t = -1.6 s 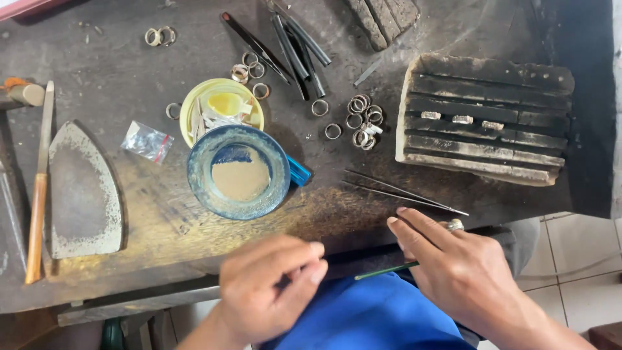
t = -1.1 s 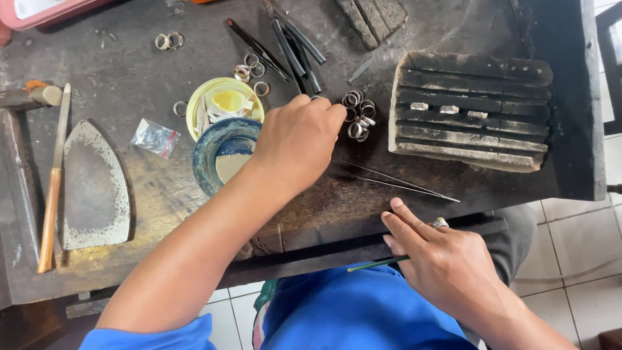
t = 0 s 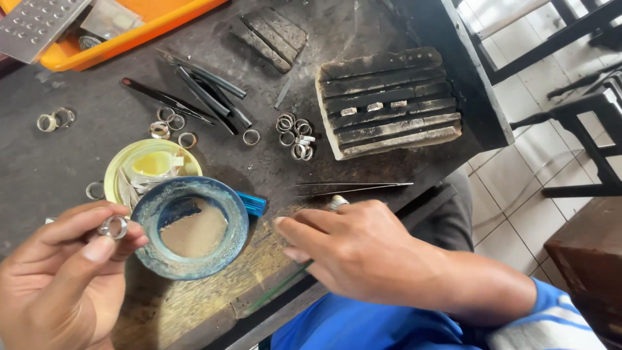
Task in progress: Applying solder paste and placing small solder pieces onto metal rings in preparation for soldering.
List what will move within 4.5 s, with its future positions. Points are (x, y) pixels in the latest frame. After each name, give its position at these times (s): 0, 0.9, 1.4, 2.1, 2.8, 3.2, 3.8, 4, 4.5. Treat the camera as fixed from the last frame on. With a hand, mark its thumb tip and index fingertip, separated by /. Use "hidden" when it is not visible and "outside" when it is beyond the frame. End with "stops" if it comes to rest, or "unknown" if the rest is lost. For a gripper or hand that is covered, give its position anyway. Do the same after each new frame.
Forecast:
silver metal ring: (115, 227) (140, 226) (133, 227) (128, 229) (110, 227) (107, 224) (107, 218) (109, 219) (113, 219)
thin green paintbrush: (296, 273) (246, 140) (240, 142) (236, 148) (235, 162) (265, 169) (224, 136) stops
left hand: (107, 243)/(106, 217) (149, 241)/(128, 208) (126, 238)/(133, 212) (116, 241)/(126, 212) (110, 240)/(110, 236) (102, 233)/(116, 233) (100, 228)/(113, 221) (103, 227)/(113, 224) (109, 227)/(119, 222)
right hand: (291, 245)/(284, 228) (226, 147)/(190, 145) (220, 136)/(223, 181) (210, 189)/(205, 183) (217, 202)/(223, 197) (211, 210)/(222, 205) (199, 175)/(201, 178) stops

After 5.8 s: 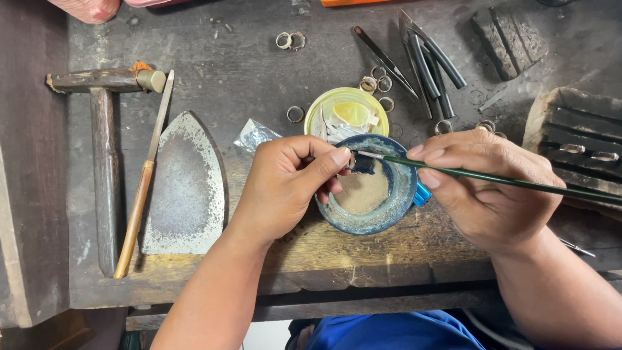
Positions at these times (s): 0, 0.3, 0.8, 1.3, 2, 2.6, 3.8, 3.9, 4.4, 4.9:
thin green paintbrush: (496, 178) (494, 178) (494, 181) (487, 145) (486, 123) (474, 120) (490, 171) (489, 170) (487, 174) (489, 175)
right hand: (419, 162)/(430, 160) (418, 163)/(429, 160) (418, 166)/(431, 163) (427, 174)/(428, 169) (427, 152)/(429, 154) (411, 140)/(418, 141) (426, 168)/(437, 158) (425, 167)/(437, 157) (423, 168)/(434, 163) (427, 168)/(440, 161)

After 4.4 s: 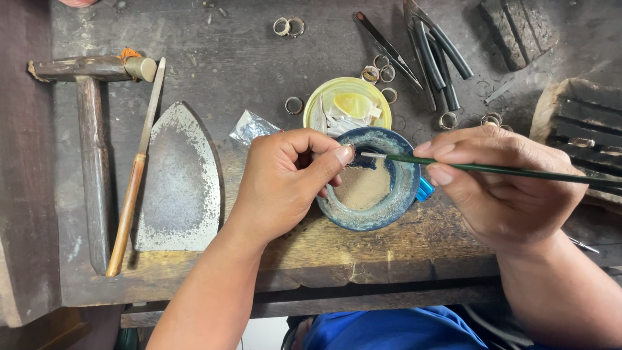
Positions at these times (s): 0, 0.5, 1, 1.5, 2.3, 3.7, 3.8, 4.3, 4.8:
thin green paintbrush: (500, 170) (502, 172) (486, 117) (491, 146) (496, 178) (491, 177) (491, 177) (486, 120) (493, 121)
left hand: (347, 151)/(343, 169) (346, 152)/(343, 169) (340, 152)/(341, 165) (343, 152)/(341, 170) (342, 150)/(338, 171) (345, 151)/(344, 167) (345, 152)/(344, 167) (341, 155)/(342, 157) (341, 155)/(344, 154)
right hand: (431, 163)/(442, 158) (435, 163)/(449, 156) (418, 136)/(425, 138) (447, 147)/(449, 144) (425, 167)/(437, 162) (425, 166)/(439, 161) (428, 166)/(441, 161) (417, 137)/(424, 138) (423, 137)/(429, 138)

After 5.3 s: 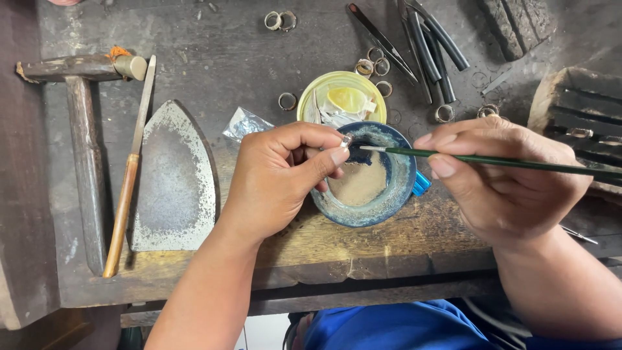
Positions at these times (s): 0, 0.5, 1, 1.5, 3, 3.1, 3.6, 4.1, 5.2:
silver metal ring: (345, 144) (346, 144) (346, 144) (346, 143) (348, 144) (350, 145) (357, 152) stops
thin green paintbrush: (496, 161) (492, 161) (490, 164) (500, 161) (486, 110) (487, 110) (507, 151) (504, 153) (490, 110)
left hand: (343, 153)/(343, 151) (344, 154)/(344, 152) (344, 153)/(344, 153) (341, 151)/(343, 152) (334, 140)/(343, 143) (339, 142)/(345, 144) (348, 151)/(356, 147) stops
right hand: (433, 156)/(444, 146) (427, 152)/(439, 145) (424, 152)/(438, 148) (440, 150)/(451, 148) (424, 127)/(425, 133) (425, 127)/(427, 131) (453, 151)/(462, 140) (447, 151)/(452, 139) (421, 129)/(425, 134)

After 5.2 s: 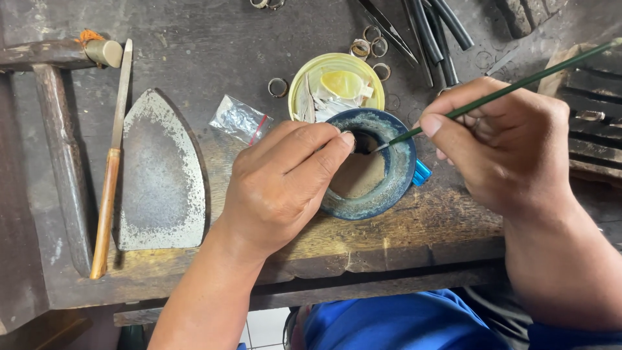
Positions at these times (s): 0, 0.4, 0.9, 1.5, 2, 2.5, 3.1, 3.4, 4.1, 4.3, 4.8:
silver metal ring: (349, 142) (356, 144) (359, 147) (359, 146) (354, 146) (350, 137) (345, 136) (346, 136) (322, 141) (333, 149) (339, 154)
thin green paintbrush: (496, 94) (505, 123) (514, 142) (512, 147) (506, 95) (496, 97) (517, 111) (526, 118) (530, 136) (519, 163) (509, 176)
left hand: (339, 142)/(348, 140) (336, 148)/(352, 142) (342, 153)/(354, 145) (343, 155)/(354, 143) (344, 146)/(351, 140) (345, 146)/(343, 139) (344, 140)/(340, 147) (333, 138)/(342, 148) (327, 137)/(339, 132) (340, 146)/(352, 152) (344, 153)/(354, 163)
right hand: (420, 116)/(425, 121) (460, 120)/(463, 116) (458, 139)/(467, 132) (460, 145)/(466, 134) (443, 110)/(446, 110) (425, 116)/(430, 120) (452, 112)/(457, 114) (473, 118)/(476, 117) (499, 130)/(494, 126) (485, 154)/(481, 160) (443, 163)/(460, 153)

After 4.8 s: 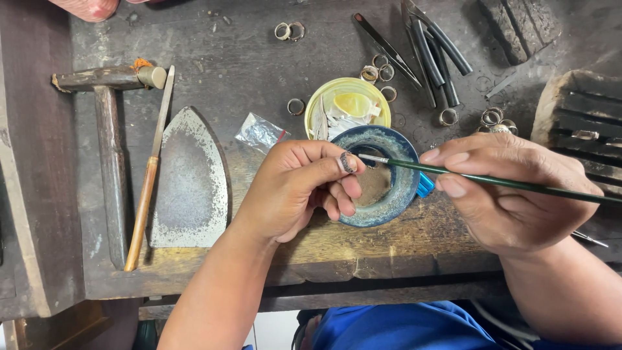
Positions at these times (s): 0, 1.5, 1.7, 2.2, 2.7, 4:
silver metal ring: (347, 162) (348, 164) (335, 157) (338, 155) (346, 157) (342, 139)
thin green paintbrush: (496, 182) (489, 180) (497, 146) (506, 148) (524, 192) (466, 118)
left hand: (352, 162)/(361, 171) (349, 161)/(359, 171) (337, 152)/(343, 156) (331, 153)/(339, 148) (339, 154)/(343, 152) (330, 141)/(332, 141)
right hand: (438, 170)/(453, 162) (449, 169)/(460, 159) (456, 156)/(455, 146) (442, 167)/(443, 169) (452, 184)/(453, 184) (418, 134)/(416, 141)

